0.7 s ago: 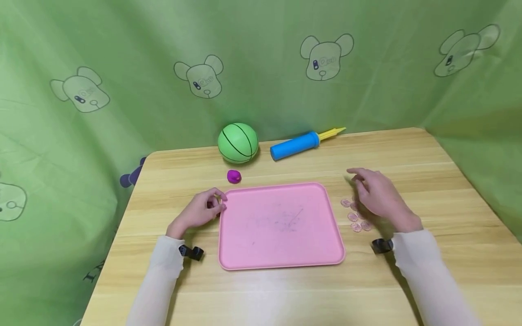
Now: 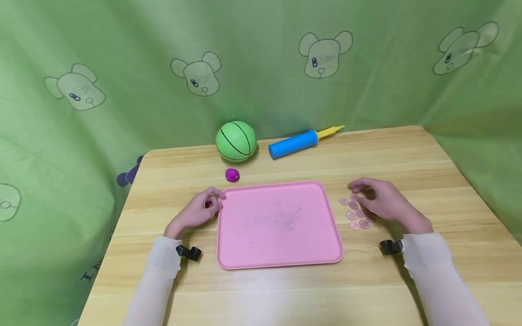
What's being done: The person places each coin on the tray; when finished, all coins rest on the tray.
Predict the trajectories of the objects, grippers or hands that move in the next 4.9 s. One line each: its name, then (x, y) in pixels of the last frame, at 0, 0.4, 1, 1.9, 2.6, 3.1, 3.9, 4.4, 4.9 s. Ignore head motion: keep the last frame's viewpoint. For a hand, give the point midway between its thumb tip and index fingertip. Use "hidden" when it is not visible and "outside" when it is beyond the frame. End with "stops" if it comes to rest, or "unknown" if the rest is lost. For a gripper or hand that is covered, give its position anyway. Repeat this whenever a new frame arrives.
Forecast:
copper coin: (354, 197) (354, 197) (354, 197) (354, 194) (352, 196) (351, 190) (347, 186) (320, 191) (286, 197)
right hand: (363, 192) (360, 192) (361, 193) (364, 196) (362, 196) (355, 194) (352, 191) (330, 185) (299, 189)

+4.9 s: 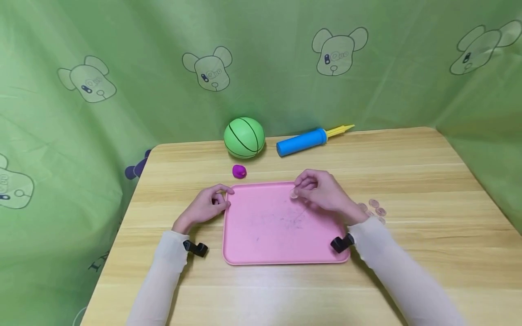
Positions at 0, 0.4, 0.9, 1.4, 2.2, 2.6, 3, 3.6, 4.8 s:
copper coin: (294, 196) (273, 192) (250, 201) stops
right hand: (307, 188) (286, 187) (262, 196) (261, 196) (268, 190) (299, 185) (339, 177) (378, 189) (377, 199)

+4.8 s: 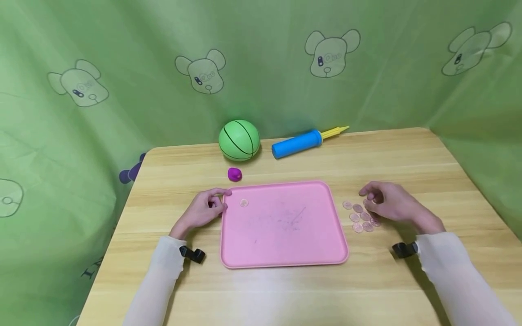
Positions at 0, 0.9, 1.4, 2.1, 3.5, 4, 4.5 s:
copper coin: (368, 200) (336, 183) (295, 185) (267, 196) (257, 201) stops
right hand: (373, 199) (345, 183) (307, 185) (278, 195) (269, 197) (278, 191) (314, 191)

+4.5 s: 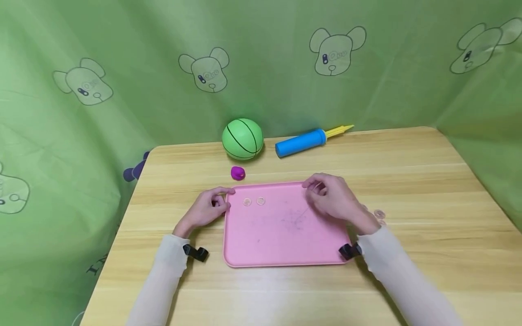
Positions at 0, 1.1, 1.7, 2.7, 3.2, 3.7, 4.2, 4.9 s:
copper coin: (351, 205) (351, 205) (353, 204) (285, 194) (274, 197) stops
right hand: (318, 190) (356, 200) (355, 201) (296, 187) (284, 192) (286, 193) (285, 191) (307, 189)

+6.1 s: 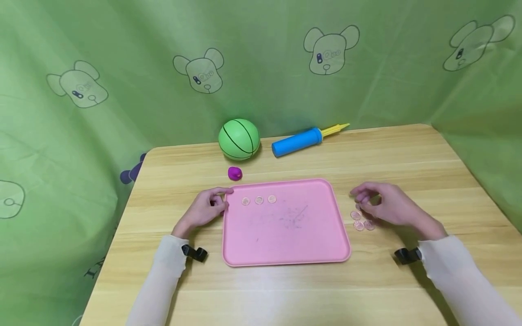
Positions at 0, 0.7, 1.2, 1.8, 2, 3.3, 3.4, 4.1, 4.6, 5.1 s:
copper coin: (360, 206) (361, 203) (356, 196) (331, 194) (321, 193) (284, 198) stops
right hand: (366, 201) (366, 200) (364, 198) (342, 193) (332, 191) (293, 193) (294, 193) (298, 186) (314, 187) (334, 187)

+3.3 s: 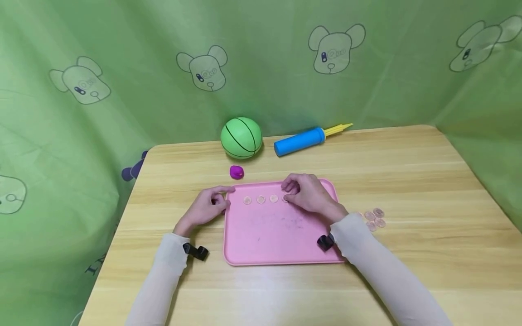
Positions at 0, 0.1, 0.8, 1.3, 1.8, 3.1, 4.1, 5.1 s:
copper coin: hidden hidden hidden hidden hidden (358, 213) (346, 201) (301, 195)
right hand: (296, 193) (296, 193) (301, 186) (317, 187) (337, 187) (361, 204) (355, 199) (312, 191)

